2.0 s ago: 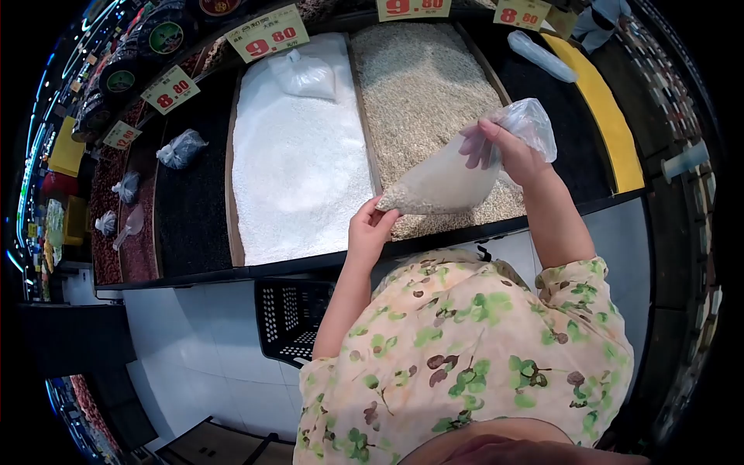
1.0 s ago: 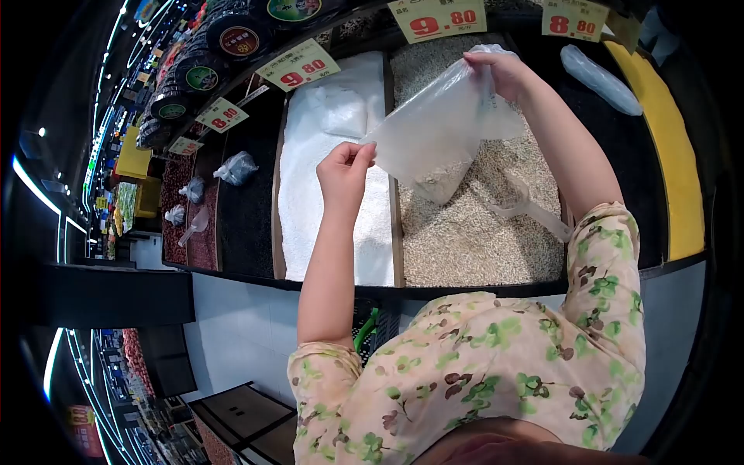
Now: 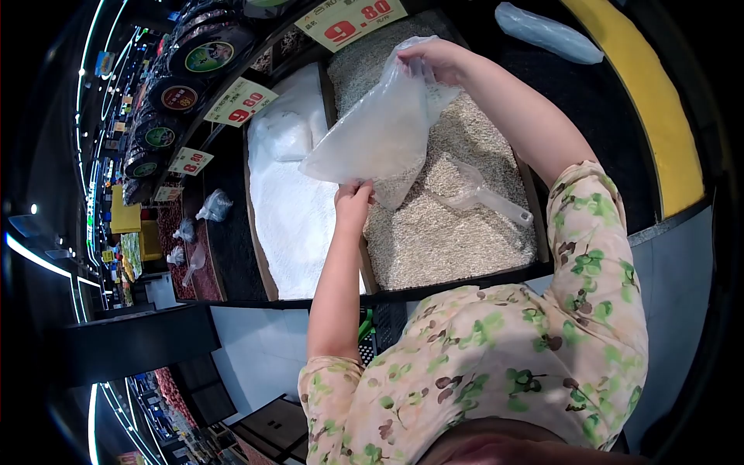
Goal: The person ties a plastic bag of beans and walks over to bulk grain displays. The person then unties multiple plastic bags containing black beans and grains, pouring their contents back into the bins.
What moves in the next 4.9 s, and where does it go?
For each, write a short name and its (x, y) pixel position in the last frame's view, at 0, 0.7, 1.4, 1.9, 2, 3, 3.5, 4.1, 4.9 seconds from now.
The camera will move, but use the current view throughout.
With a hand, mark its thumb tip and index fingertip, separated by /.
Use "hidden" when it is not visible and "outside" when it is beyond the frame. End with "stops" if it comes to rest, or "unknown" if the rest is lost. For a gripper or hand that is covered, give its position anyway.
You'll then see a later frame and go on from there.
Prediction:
clear plastic bag for oats: (381, 130) (348, 119) (316, 109) (293, 138) (274, 153) (331, 334) (344, 340) (354, 340) (342, 350)
left hand: (370, 181)/(371, 187) (291, 144)/(289, 161) (209, 118)/(216, 134) (207, 207)/(222, 199) (271, 254)/(273, 228) (325, 341)/(323, 338) (322, 358)/(331, 349) (332, 347)/(328, 338) (325, 378)/(324, 358)
right hand: (397, 52)/(400, 64) (406, 49)/(398, 60) (396, 71)/(383, 85) (401, 85)/(360, 102) (392, 136)/(342, 152) (342, 400)/(321, 390) (358, 352)/(339, 341) (350, 354)/(346, 353) (348, 358)/(336, 344)

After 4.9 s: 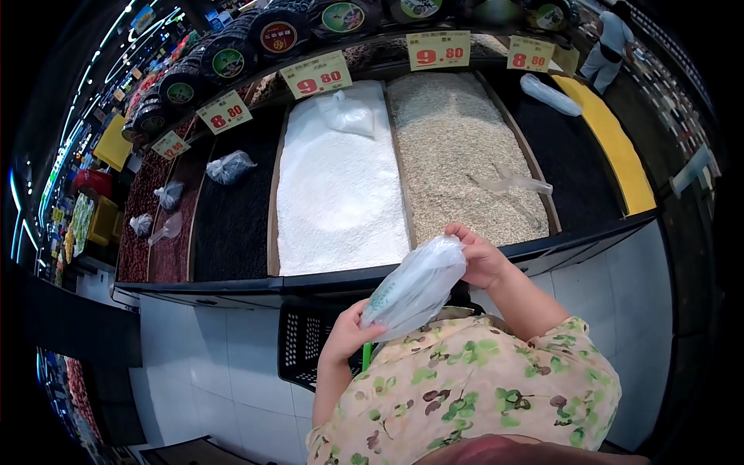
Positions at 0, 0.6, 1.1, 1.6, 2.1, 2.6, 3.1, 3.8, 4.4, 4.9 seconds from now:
clear plastic bag for oats: (414, 287) (368, 310) (383, 296) (379, 307) (409, 203) (439, 104) stops
black shopping basket with green handle: (307, 346) (307, 346) (307, 346) (307, 346) (307, 346) (307, 346) (319, 337) (277, 330) (242, 333) (242, 335)
left hand: (387, 328)/(383, 305) (317, 316)/(323, 300) (341, 329)/(342, 311) (322, 318)/(324, 318) (330, 314)/(334, 304) (353, 333)/(344, 328) (368, 344)/(361, 345) (306, 337)/(299, 339) (278, 331)/(272, 332) (285, 334)/(280, 336)
right hand: (459, 254)/(445, 239) (420, 310)/(406, 299) (441, 270)/(429, 264) (450, 294)/(434, 302) (467, 200)/(455, 193) (481, 105)/(480, 97) (467, 148)/(461, 142) (446, 165)/(442, 161) (331, 155)/(332, 149) (339, 109)/(351, 99)

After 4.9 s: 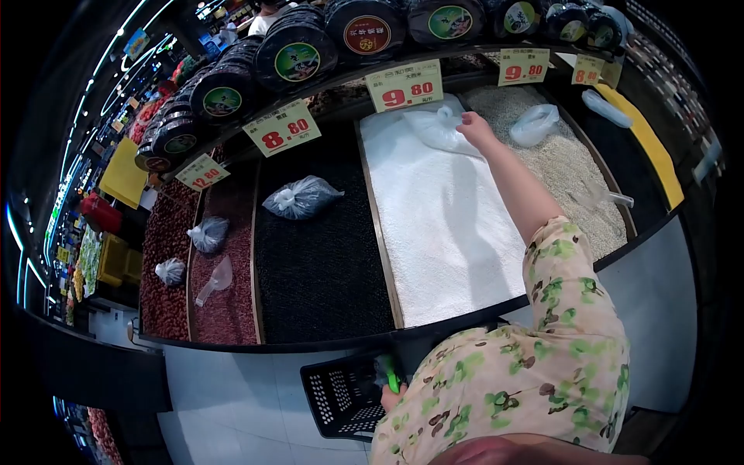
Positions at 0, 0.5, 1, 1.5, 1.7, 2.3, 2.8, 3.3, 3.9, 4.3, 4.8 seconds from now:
clear plastic bag for white sago pearls: (441, 129) (438, 130) (439, 128) (443, 119) (449, 125) (468, 270) (476, 300) (484, 292) (462, 322) (467, 287) (474, 282)
left hand: (404, 385)/(394, 388) (403, 384)/(394, 387) (402, 387)/(395, 389) (402, 385)/(395, 386) (403, 385)/(393, 387) (437, 305)/(426, 284) (464, 310)/(466, 306) (478, 305)/(477, 313) (475, 314)/(470, 308) (437, 310)/(441, 315) (433, 313)/(437, 313)
right hand: (456, 127)/(462, 116) (442, 117)/(444, 108) (448, 110)/(448, 99) (453, 95)/(449, 88) (464, 99)/(458, 89) (486, 244)/(473, 236) (489, 280)/(479, 271) (506, 280)/(489, 247) (482, 321)/(468, 289) (513, 275)/(522, 266) (536, 255)/(540, 240)

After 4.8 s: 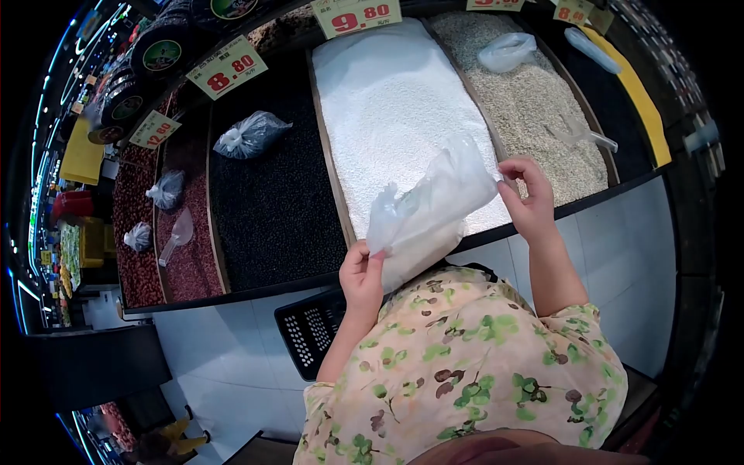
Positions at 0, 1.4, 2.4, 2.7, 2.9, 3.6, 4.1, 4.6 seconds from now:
clear plastic bag for white sago pearls: (428, 215) (421, 262) (403, 252) (402, 230) (395, 206) (383, 139) stops
left hand: (379, 250)/(384, 250) (397, 274)/(403, 258) (372, 291)/(356, 277) (358, 274)/(358, 272) (337, 255)/(338, 255) (325, 166)/(322, 171) (341, 169)/(328, 170) (373, 172)/(364, 178)
right hand: (500, 187)/(504, 169) (414, 283)/(405, 276) (398, 223)/(398, 230) (399, 190)/(394, 204) (400, 146)/(392, 164) (408, 66)/(402, 78) (403, 62)/(395, 74) (402, 66)/(393, 78)

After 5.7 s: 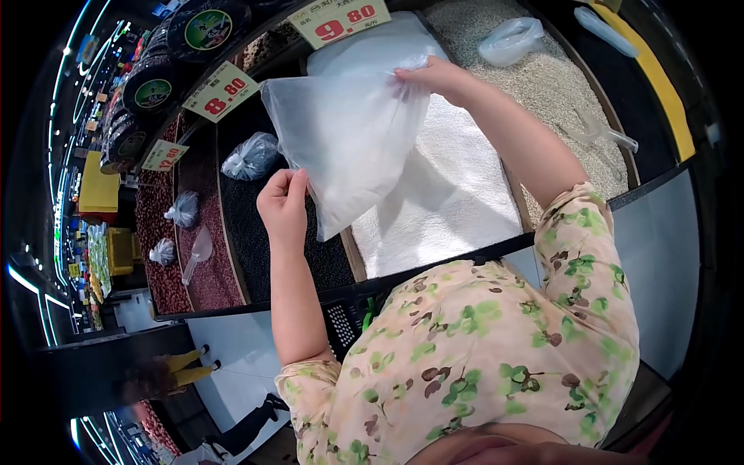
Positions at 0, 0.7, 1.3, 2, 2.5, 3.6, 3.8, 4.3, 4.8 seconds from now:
clear plastic bag for white sago pearls: (349, 142) (332, 120) (316, 126) (290, 138) (298, 138) (384, 262) (387, 284) (365, 324) (377, 324)
left hand: (301, 171)/(306, 184) (251, 111)/(262, 123) (221, 93)/(238, 106) (180, 184)/(169, 169) (393, 245)/(322, 219) (405, 329)/(403, 304) (395, 350)/(386, 312) (323, 334)/(327, 323) (355, 366)/(346, 340)
right hand: (394, 73)/(394, 79) (396, 78)/(389, 96) (389, 93)/(370, 115) (412, 96)/(371, 108) (406, 131)/(369, 141) (426, 264)/(414, 250) (423, 265)/(418, 255) (404, 337)/(389, 315) (395, 301)/(387, 293)

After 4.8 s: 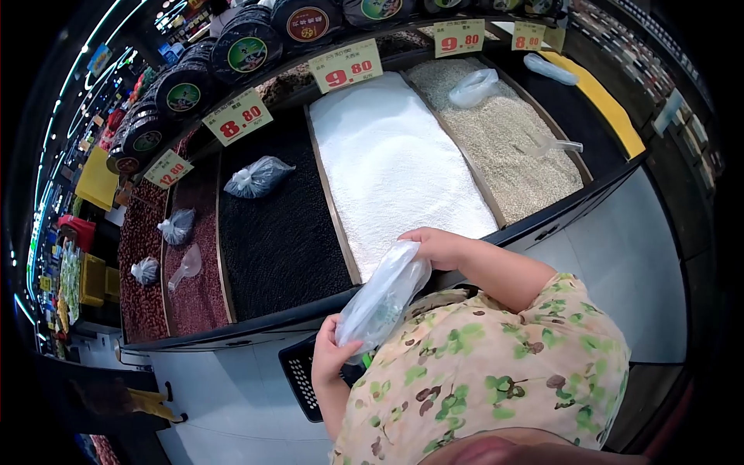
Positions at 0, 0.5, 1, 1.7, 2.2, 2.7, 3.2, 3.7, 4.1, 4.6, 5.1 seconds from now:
clear plastic bag for white sago pearls: (382, 298) (379, 275) (441, 101) (407, 84) stops
black shopping basket with green handle: (302, 378) (302, 378) (302, 378) (302, 378) (306, 359) (308, 360) (310, 366) (325, 378) (324, 382) (301, 393) (283, 398)
clear plastic scoop: (550, 144) (550, 144) (550, 144) (550, 144) (550, 144) (551, 140) (560, 110) (560, 120) (504, 122) (316, 195) (294, 216)
left hand: (363, 342)/(351, 319) (328, 298)/(327, 288) (330, 261)/(332, 254) (354, 327)/(336, 326) (371, 322)/(353, 315) (370, 326)/(353, 319) (369, 331)/(353, 326) (363, 344)/(349, 338) (343, 352)/(330, 346) (304, 371)/(294, 364) (276, 383)/(268, 377)
right hand: (401, 260)/(393, 257) (431, 245)/(415, 236) (476, 114)/(469, 115) (450, 98)/(448, 102) (559, 156)/(560, 158) (568, 130)/(564, 136) (570, 94)/(570, 93) (582, 105)/(580, 103) (546, 103)/(540, 98) (324, 188)/(327, 174) (292, 225)/(292, 213)

